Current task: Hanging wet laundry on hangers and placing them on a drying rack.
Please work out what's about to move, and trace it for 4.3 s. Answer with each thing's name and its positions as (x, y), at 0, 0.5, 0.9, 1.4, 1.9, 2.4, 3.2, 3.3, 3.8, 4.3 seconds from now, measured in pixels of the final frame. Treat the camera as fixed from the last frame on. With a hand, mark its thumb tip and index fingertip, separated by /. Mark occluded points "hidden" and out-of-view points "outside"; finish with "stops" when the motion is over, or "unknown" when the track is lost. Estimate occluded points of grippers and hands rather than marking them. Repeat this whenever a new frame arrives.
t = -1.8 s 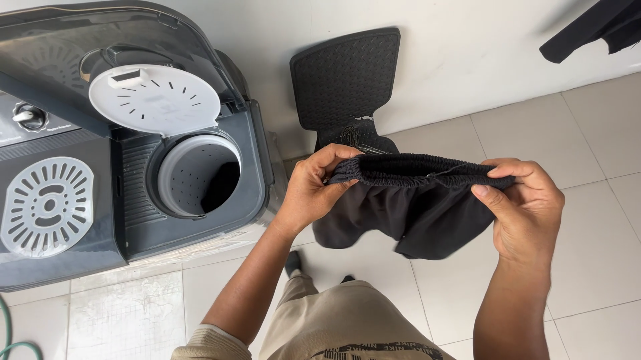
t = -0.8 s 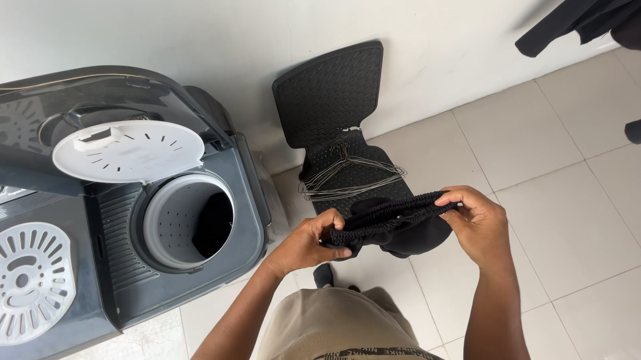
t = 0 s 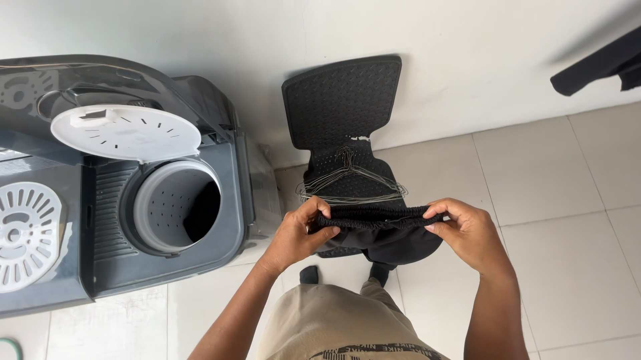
black shorts: (379, 232) (417, 222) (392, 226) (354, 216) (345, 207) (339, 216) (338, 218) stops
left hand: (340, 232)/(326, 221) (380, 232)/(366, 197) (373, 245)/(367, 233) (357, 240)/(353, 231) (348, 229)/(344, 222) (344, 237)/(338, 235) (344, 243)/(340, 239) (343, 244)/(339, 239) (342, 246)/(336, 243) (342, 246)/(335, 245)
right hand: (428, 225)/(426, 218) (455, 216)/(452, 210) (428, 217)/(423, 211) (389, 202)/(385, 202) (367, 179)/(365, 178) (354, 174)/(354, 170) (348, 167)/(353, 168) (347, 166)/(352, 169) (349, 166)/(352, 168) (353, 164)/(356, 167)

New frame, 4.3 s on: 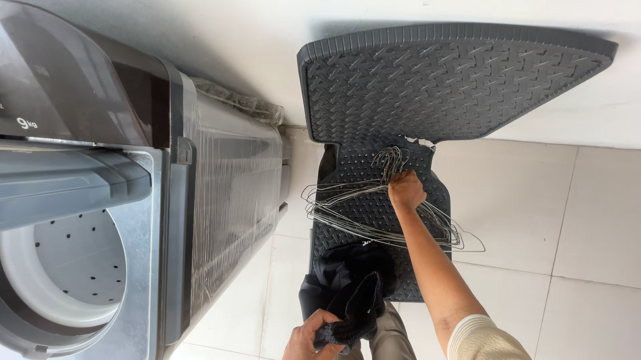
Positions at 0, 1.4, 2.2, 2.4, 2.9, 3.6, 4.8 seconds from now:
right hand: (399, 175)/(400, 179) (416, 168)/(418, 161) (417, 153)/(416, 160) (419, 152)/(418, 161) (418, 152)/(420, 161) (422, 151)/(428, 151) (390, 216)/(389, 214)

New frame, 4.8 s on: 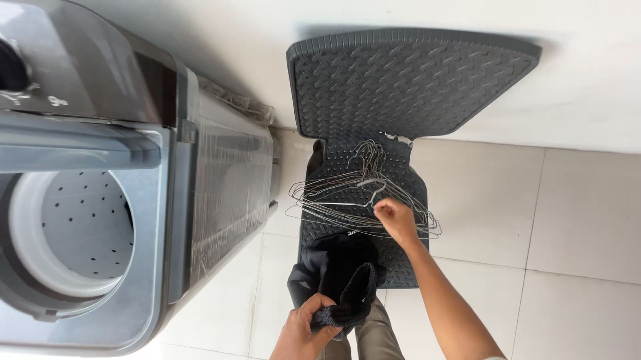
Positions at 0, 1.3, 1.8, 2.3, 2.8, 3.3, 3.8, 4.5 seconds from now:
black shorts: (335, 280) (307, 354) outside outside outside outside outside outside
single wire hanger: (366, 212) (395, 264) (387, 279) outside hidden outside outside (456, 308)
left hand: (339, 325)/(334, 318) outside outside outside outside outside outside (174, 347)/(183, 298)
right hand: (377, 210)/(377, 208) (375, 259)/(370, 260) (373, 283)/(377, 285) outside unknown

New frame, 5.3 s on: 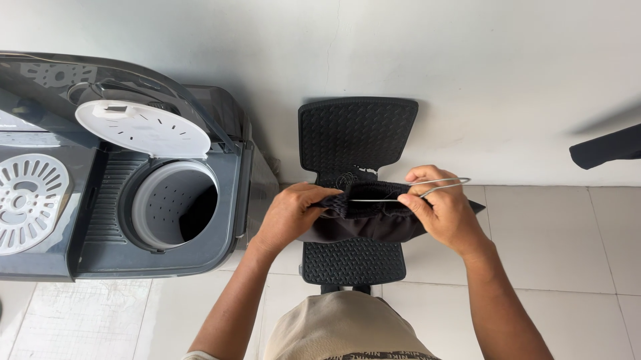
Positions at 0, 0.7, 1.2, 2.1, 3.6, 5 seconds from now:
black shorts: (373, 215) (370, 213) (373, 197) (375, 202) (399, 211) (383, 210)
single wire hanger: (391, 200) (387, 184) (402, 177) (425, 194) (408, 176) (413, 171)
left hand: (321, 208)/(335, 192) (327, 202)/(330, 187) (327, 196)/(334, 173) (285, 177)/(292, 166) (345, 204)/(344, 194) (311, 182)/(312, 166)
right hand: (400, 198)/(413, 201) (425, 190)/(427, 185) (426, 175)/(423, 177) (456, 193)/(451, 192) (464, 170)/(455, 165) (464, 184)/(463, 179)

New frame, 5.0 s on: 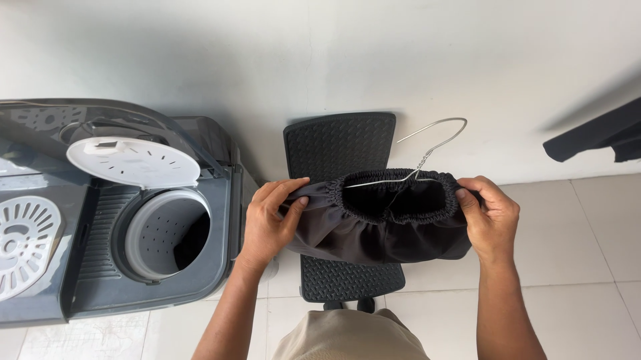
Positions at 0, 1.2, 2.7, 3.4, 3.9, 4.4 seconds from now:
black shorts: (381, 220) (485, 253) outside outside outside outside
single wire hanger: (406, 180) (527, 215) outside outside outside outside
left hand: (307, 199)/(307, 183) (435, 203)/(440, 195) outside outside outside outside
right hand: (456, 188)/(455, 183) (579, 256)/(572, 244) outside outside outside outside

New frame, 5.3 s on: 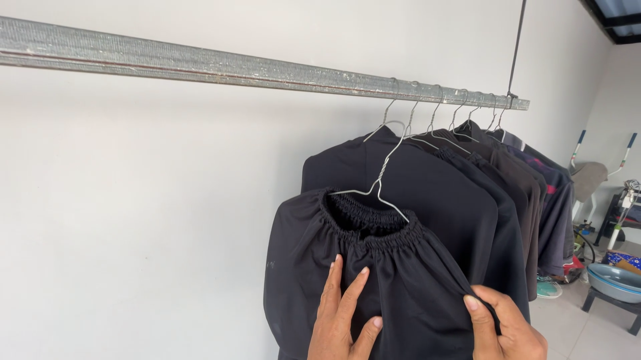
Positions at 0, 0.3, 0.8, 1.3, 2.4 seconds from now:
black shorts: (371, 280) (364, 259) (348, 228) (351, 241) (356, 280)
single wire hanger: (374, 194) (371, 165) (355, 138) (347, 153) (318, 199)
left hand: (383, 316)/(366, 273) (383, 298)/(365, 256) (382, 286)/(367, 244) (379, 293)/(365, 256) outside
right hand: (472, 298)/(477, 290) (461, 266)/(468, 258) (434, 225)/(437, 220) (419, 224)/(421, 221) (407, 341)/(425, 324)

